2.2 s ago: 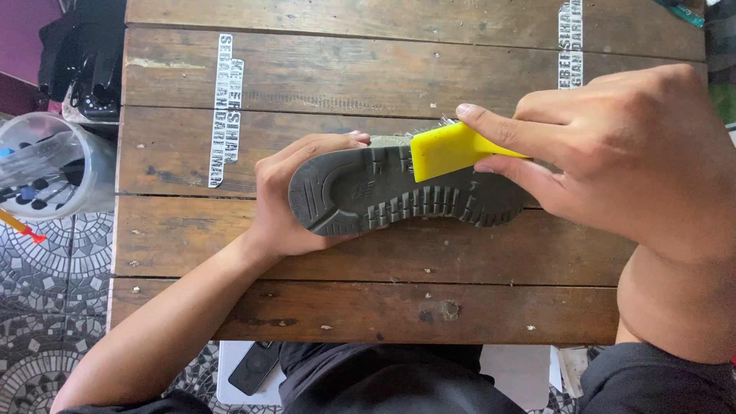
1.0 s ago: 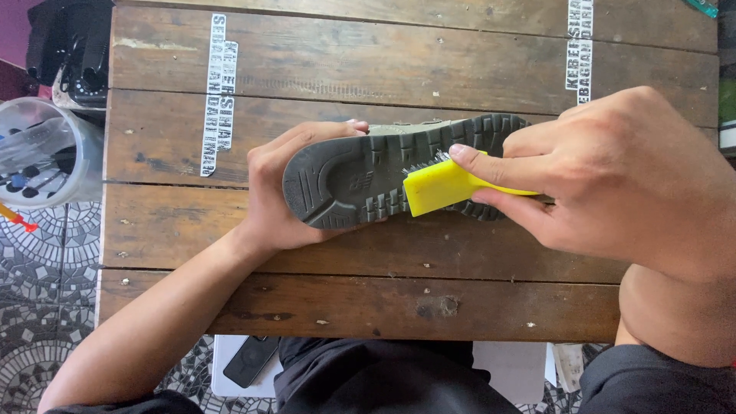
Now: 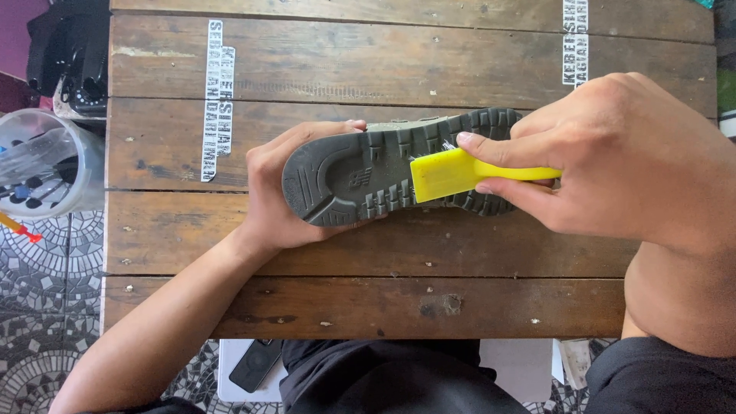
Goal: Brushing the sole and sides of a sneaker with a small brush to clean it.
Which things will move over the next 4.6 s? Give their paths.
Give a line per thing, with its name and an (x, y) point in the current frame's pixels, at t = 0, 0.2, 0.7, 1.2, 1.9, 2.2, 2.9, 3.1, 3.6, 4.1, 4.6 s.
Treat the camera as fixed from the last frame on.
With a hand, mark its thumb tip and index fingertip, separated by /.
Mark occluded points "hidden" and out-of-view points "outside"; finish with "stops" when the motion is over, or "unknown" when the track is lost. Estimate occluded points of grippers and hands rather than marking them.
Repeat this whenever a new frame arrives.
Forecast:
small yellow scrub brush: (467, 173) (468, 151) (466, 173) (469, 179) (477, 198) (481, 204) (476, 205) (464, 191) (466, 220) (462, 208) (465, 205)
left hand: (378, 210)/(359, 132) (380, 211)/(359, 132) (381, 210)/(358, 135) (381, 210)/(360, 134) (378, 212)/(356, 137) (375, 207)/(357, 140) (372, 204)/(356, 140) (371, 204)/(356, 140) (372, 202)/(356, 142) (366, 202)/(355, 145) (366, 198)/(357, 143)
right hand: (488, 176)/(465, 149) (484, 161)/(470, 127) (484, 175)/(464, 151) (482, 179)/(459, 160) (495, 203)/(470, 181) (498, 213)/(474, 190) (492, 215)/(463, 183) (480, 197)/(451, 165) (488, 228)/(454, 199) (481, 216)/(447, 183) (485, 216)/(452, 179)

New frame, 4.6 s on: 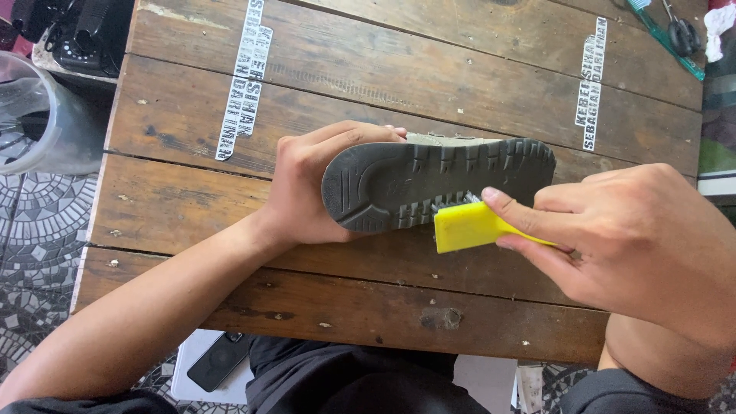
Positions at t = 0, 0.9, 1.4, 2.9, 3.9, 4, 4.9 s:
small yellow scrub brush: (490, 223) (495, 228) (495, 222) (496, 214) (471, 224) (472, 220) (476, 204)
right hand: (506, 236)/(483, 196) (515, 242)/(484, 200) (513, 237)/(484, 194) (513, 229)/(488, 191) (487, 235)/(456, 191) (487, 233)/(458, 192) (486, 214)/(468, 184)

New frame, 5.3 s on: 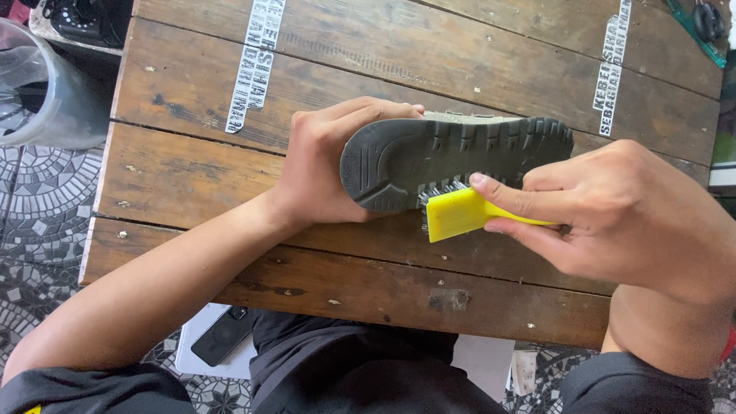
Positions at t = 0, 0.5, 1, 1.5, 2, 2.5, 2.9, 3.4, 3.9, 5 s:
small yellow scrub brush: (483, 208) (499, 180) (487, 186) (491, 176) (492, 165) (488, 190) (488, 187) (488, 185) (488, 208) (498, 199)
right hand: (495, 222)/(469, 179) (512, 186)/(495, 153) (493, 195)/(485, 161) (497, 177)/(488, 148) (497, 166)/(492, 139) (495, 198)/(482, 162) (495, 192)/(483, 158) (491, 193)/(480, 157) (500, 220)/(480, 181) (504, 212)/(486, 171)

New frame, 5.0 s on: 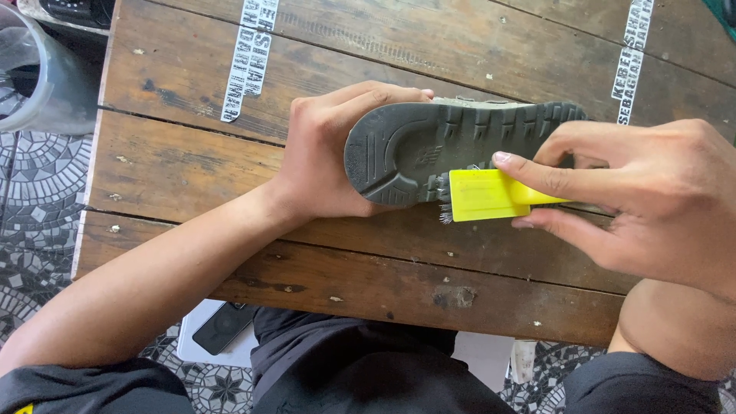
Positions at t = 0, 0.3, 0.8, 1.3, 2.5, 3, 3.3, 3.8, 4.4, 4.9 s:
right hand: (518, 207)/(501, 164) (521, 212)/(501, 150) (522, 221)/(483, 174) (524, 211)/(490, 169) (532, 197)/(497, 169) (529, 186)/(492, 161) (536, 192)/(496, 164) (526, 193)/(492, 166) stops

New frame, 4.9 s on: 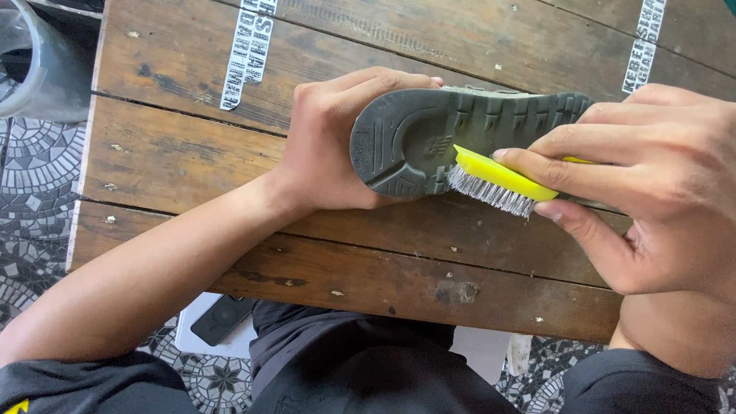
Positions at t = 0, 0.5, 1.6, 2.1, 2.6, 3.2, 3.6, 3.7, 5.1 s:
small yellow scrub brush: (515, 181) (513, 182) (521, 187) (515, 189) (517, 195) (515, 193) (517, 180) (511, 186) (515, 157)
right hand: (538, 191)/(501, 160) (532, 187)/(502, 161) (541, 200)/(505, 167) (538, 203)/(501, 167) (539, 209)/(502, 178) (521, 202)/(494, 169) (530, 167)/(504, 146) (516, 174)/(495, 160) (533, 121)/(535, 135)

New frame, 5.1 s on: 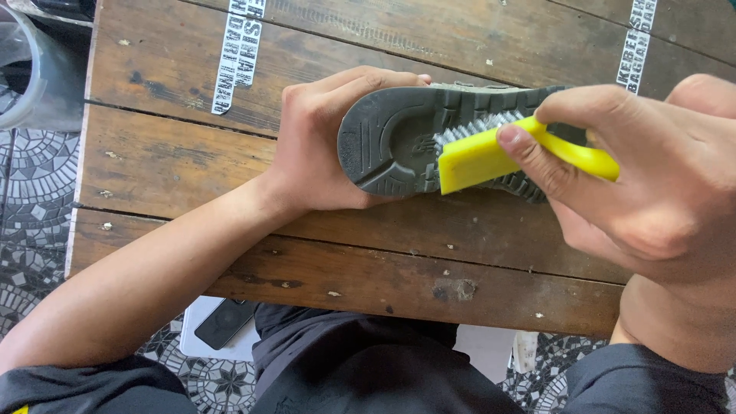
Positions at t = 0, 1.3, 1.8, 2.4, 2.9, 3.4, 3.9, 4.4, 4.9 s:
grey sneaker with dark sole: (460, 124) (468, 142) (471, 143) (490, 151) (485, 152) (481, 138) (478, 136) (482, 130) (479, 135)
small yellow scrub brush: (506, 151) (498, 189) (582, 112) (698, 104) outside (610, 100) (603, 93) (655, 74) (617, 107)
left hand: (433, 164)/(427, 93) (427, 166)/(429, 96) (431, 169)/(432, 93) (432, 179)/(435, 105) (421, 172)/(431, 110) (436, 172)/(429, 87) (433, 167)/(426, 87) stops
right hand: (522, 114)/(525, 128) (512, 162)/(496, 171) (575, 111)/(567, 82) (706, 86)/(711, 58) outside (604, 114)/(613, 69) (601, 110)/(610, 74) (632, 91)/(672, 34) (616, 111)/(619, 76)

